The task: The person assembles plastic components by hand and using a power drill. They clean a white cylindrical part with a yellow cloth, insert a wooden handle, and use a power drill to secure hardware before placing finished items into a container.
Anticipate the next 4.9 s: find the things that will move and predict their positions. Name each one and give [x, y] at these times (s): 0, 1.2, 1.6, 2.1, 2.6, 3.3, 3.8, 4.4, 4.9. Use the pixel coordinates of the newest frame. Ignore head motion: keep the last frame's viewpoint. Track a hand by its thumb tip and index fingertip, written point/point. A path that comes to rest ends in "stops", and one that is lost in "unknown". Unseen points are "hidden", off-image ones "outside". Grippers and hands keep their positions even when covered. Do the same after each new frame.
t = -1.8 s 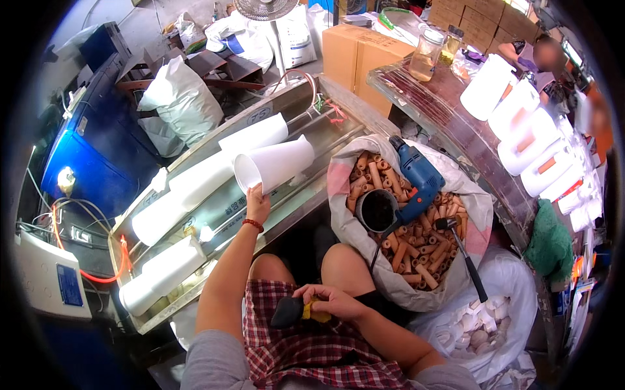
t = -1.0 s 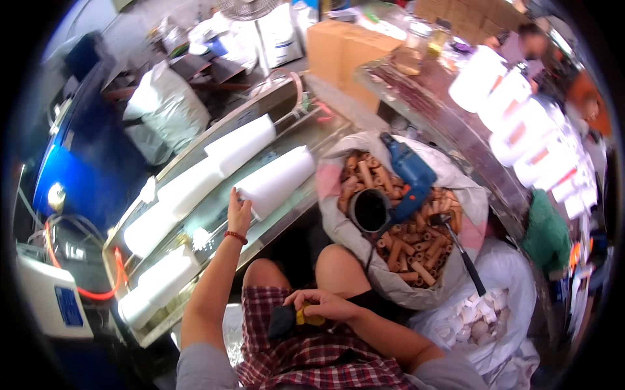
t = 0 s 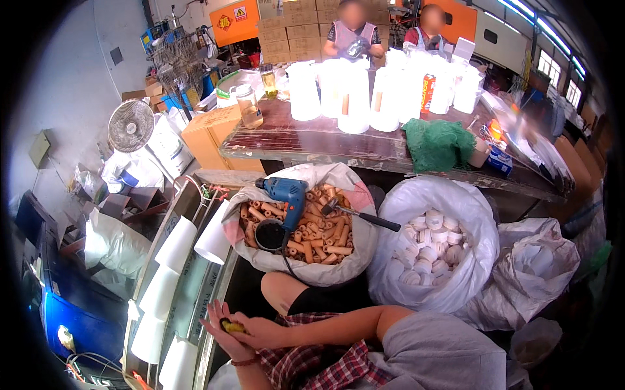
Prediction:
white plastic jug body: hidden outside outside outside outside outside outside [189, 299] [207, 275]
yellow and black cloth glove: [232, 327] [279, 286] [286, 273] [276, 285] [265, 306] [263, 299] [263, 299] [272, 296] [275, 275]
left hand: [204, 320]/[213, 304] outside outside outside outside outside outside [170, 316]/[178, 313] [182, 287]/[192, 289]
right hand: [233, 332]/[234, 321] [286, 286]/[276, 280] [293, 278]/[284, 270] [282, 287]/[271, 273] [260, 320]/[248, 314] outside outside [291, 297]/[281, 286] [286, 269]/[285, 272]

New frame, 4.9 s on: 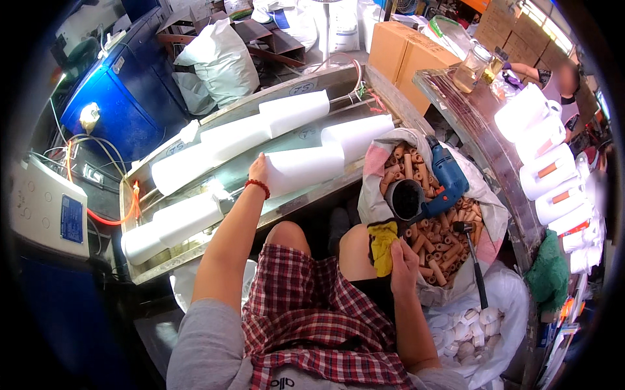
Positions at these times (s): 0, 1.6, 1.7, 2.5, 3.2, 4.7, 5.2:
white plastic jug body: [187, 218] [170, 212] [167, 210] [167, 217] [181, 237] [261, 243] [294, 306]
yellow and black cloth glove: [383, 246] [363, 248] [361, 242] [155, 205] [204, 182] [298, 194] [442, 274]
left hand: [262, 152]/[270, 161] [189, 189]/[177, 178] [186, 185]/[173, 174] [164, 224]/[156, 215] [175, 249]/[165, 240] [201, 259]/[217, 244] [229, 285]/[232, 275]
right hand: [393, 246]/[387, 245] [382, 231]/[369, 224] [378, 225]/[365, 218] [166, 213]/[160, 202] [196, 198]/[195, 184] [310, 210]/[303, 197] [444, 274]/[448, 266]

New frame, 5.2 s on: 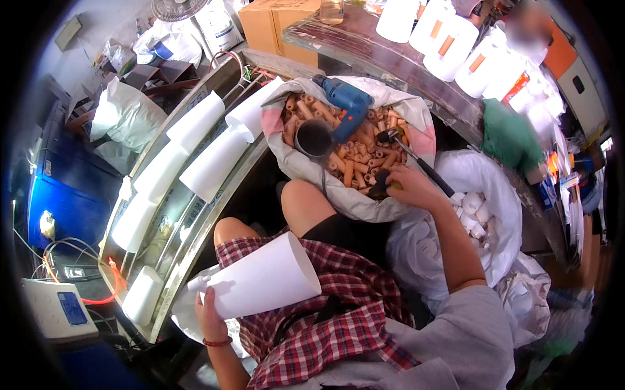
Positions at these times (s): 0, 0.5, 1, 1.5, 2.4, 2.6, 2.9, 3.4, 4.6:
white plastic jug body: [262, 278] [271, 266] [286, 264] [291, 263] [301, 266] [297, 263] [304, 266] [283, 269] [279, 272]
wooden handle: hidden hidden [287, 212] [238, 261] [247, 271] [245, 266] [248, 272] [239, 244] hidden
left hand: [205, 288]/[206, 279] [220, 275]/[205, 264] [223, 277]/[212, 271] [229, 282]/[211, 273] [236, 291]/[217, 283] [234, 289]/[215, 280] [238, 293]/[217, 285] [223, 268]/[218, 258] [301, 151]/[301, 150]
right hand: [389, 185]/[389, 176] [365, 144]/[370, 136] [270, 218]/[264, 206] [238, 271]/[224, 260] [233, 295]/[242, 283] [241, 281]/[234, 267] [232, 295]/[243, 281] [305, 171]/[304, 158] [347, 107]/[341, 113]

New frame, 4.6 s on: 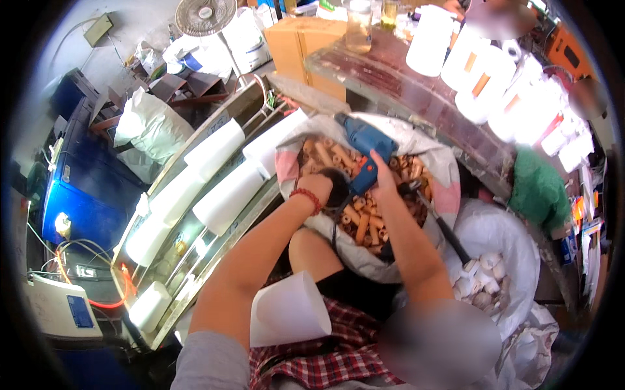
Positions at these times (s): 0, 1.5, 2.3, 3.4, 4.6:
white plastic jug body: [286, 311] [286, 311] [286, 311] [264, 325] [262, 337]
wooden handle: hidden [246, 288] [246, 288] [221, 303] [234, 294]
blue power drill: [368, 148] [331, 264] [325, 263] [324, 267] [319, 270]
left hand: [321, 195]/[320, 193] [227, 266]/[230, 268] [224, 263]/[228, 265] [215, 309]/[222, 309] [228, 298]/[227, 297]
right hand: [373, 151]/[367, 156] [359, 274]/[352, 270] [358, 272]/[351, 269] [361, 270]/[355, 254] [358, 272]/[347, 261]

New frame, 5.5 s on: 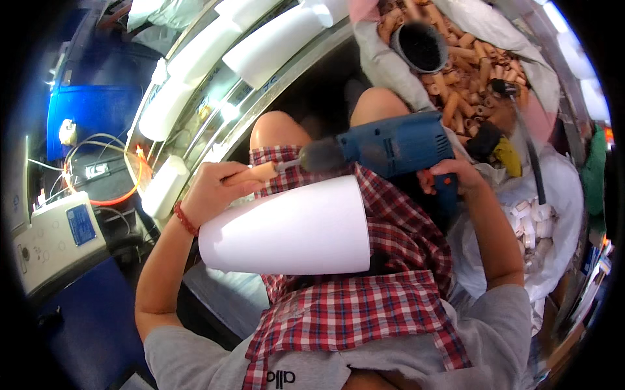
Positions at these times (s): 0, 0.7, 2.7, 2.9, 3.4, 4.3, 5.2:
white plastic jug body: [288, 229] [302, 252] [253, 109] [221, 124] [190, 158] [177, 169] [175, 177]
wooden handle: [254, 175] hidden [273, 164] [245, 166] [220, 187] [231, 191] [230, 196]
blue power drill: [398, 148] [505, 39] [474, 32] stops
round white plastic lid: hidden hidden hidden [237, 53] [263, 68] [140, 194] [156, 201]
left hand: [255, 188]/[250, 178] [275, 222]/[259, 229] [251, 158]/[255, 136] [229, 164]/[232, 153] [201, 191]/[204, 179] [205, 192]/[211, 175] [201, 202]/[205, 187]
right hand: [435, 170]/[415, 154] [510, 52]/[495, 48] [449, 128]/[454, 110] [389, 110]/[392, 82] [287, 79]/[289, 45] [190, 187]/[139, 153] [221, 178]/[159, 169]

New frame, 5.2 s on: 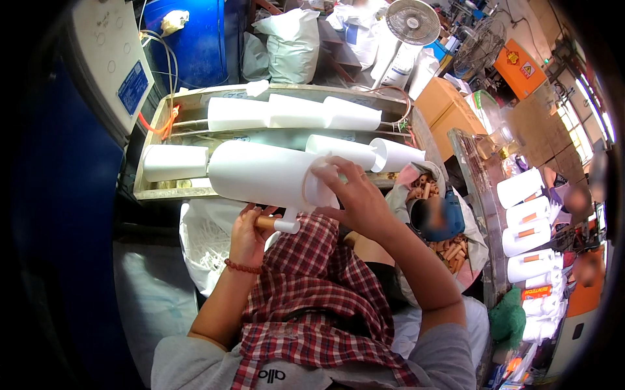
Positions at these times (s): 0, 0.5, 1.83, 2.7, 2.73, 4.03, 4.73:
white plastic jug body: [269, 175] [268, 176] [296, 161] [524, 238] [525, 244] [555, 239] [555, 239]
wooden handle: [265, 222] [261, 221] [280, 210] [510, 259] [511, 263] hidden hidden
round white plastic lid: [321, 185] [316, 183] [345, 182] hidden hidden hidden hidden
white jug with wooden handle: [526, 236] [526, 236] hidden hidden hidden [531, 240] [477, 263]
left hand: [256, 208]/[263, 201] [252, 206]/[262, 198] [271, 194]/[265, 178] [349, 221]/[352, 220] [347, 220]/[350, 220] [369, 227]/[370, 226] [373, 215]/[384, 219]
right hand: [327, 209]/[316, 170] [326, 207]/[309, 173] [338, 208]/[340, 186] [524, 251]/[516, 249] [525, 254]/[517, 253] [530, 230]/[539, 231] [468, 300]/[484, 290]

